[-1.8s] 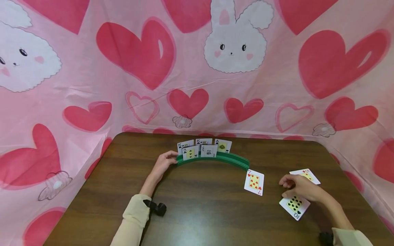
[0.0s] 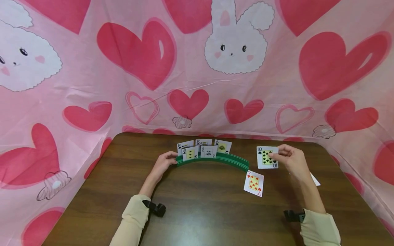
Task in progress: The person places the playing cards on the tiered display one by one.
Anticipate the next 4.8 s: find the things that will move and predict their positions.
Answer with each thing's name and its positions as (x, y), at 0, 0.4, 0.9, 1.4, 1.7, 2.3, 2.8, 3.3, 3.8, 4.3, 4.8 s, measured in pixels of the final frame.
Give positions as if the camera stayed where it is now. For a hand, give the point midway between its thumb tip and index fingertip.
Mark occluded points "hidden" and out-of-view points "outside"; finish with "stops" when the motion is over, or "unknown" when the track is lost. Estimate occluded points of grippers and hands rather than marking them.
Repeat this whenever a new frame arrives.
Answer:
ten of spades playing card: (268, 157) (257, 152) (244, 144) (238, 147) (238, 148) (232, 150) (230, 151) (229, 153) stops
right hand: (272, 155) (262, 150) (250, 142) (243, 144) (243, 145) (237, 148) (236, 150) (234, 150) stops

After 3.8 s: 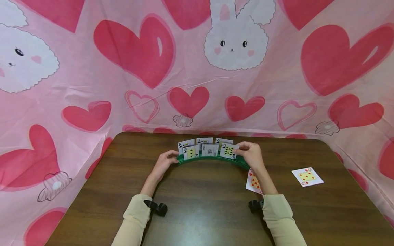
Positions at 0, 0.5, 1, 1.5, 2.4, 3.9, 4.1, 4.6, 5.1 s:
seven of hearts playing card: (255, 182) (255, 182) (255, 182) (255, 182) (255, 182) (274, 163) (275, 155) (269, 141) (262, 139)
right hand: (235, 149) (234, 150) (234, 150) (233, 153) (245, 155) (277, 153) (279, 145) (276, 137) (269, 136)

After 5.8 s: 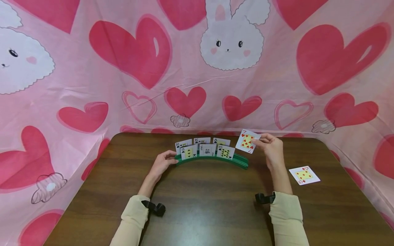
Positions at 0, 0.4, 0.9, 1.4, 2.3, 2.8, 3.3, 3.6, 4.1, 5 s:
seven of hearts playing card: (247, 141) (246, 143) (245, 145) (243, 146) (242, 147) (241, 148) stops
right hand: (256, 139) (255, 141) (253, 143) (250, 144) (249, 145) (247, 146) (247, 146) (247, 149) (246, 151) (296, 153)

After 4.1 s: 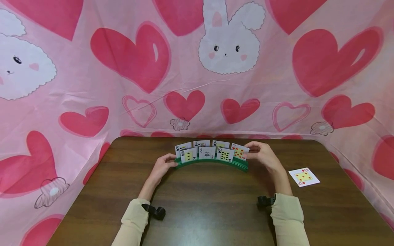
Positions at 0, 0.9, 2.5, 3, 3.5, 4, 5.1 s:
five of diamonds playing card: (304, 177) (304, 177) (304, 173) (304, 165) (303, 156) (292, 154) (269, 153)
right hand: (245, 153) (295, 154) (310, 169) unknown

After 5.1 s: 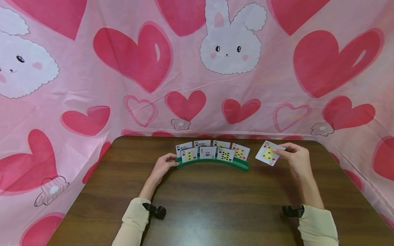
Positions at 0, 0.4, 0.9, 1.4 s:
five of diamonds playing card: (270, 153) (260, 154) (252, 156) hidden
right hand: (276, 148) (266, 150) (259, 153) unknown

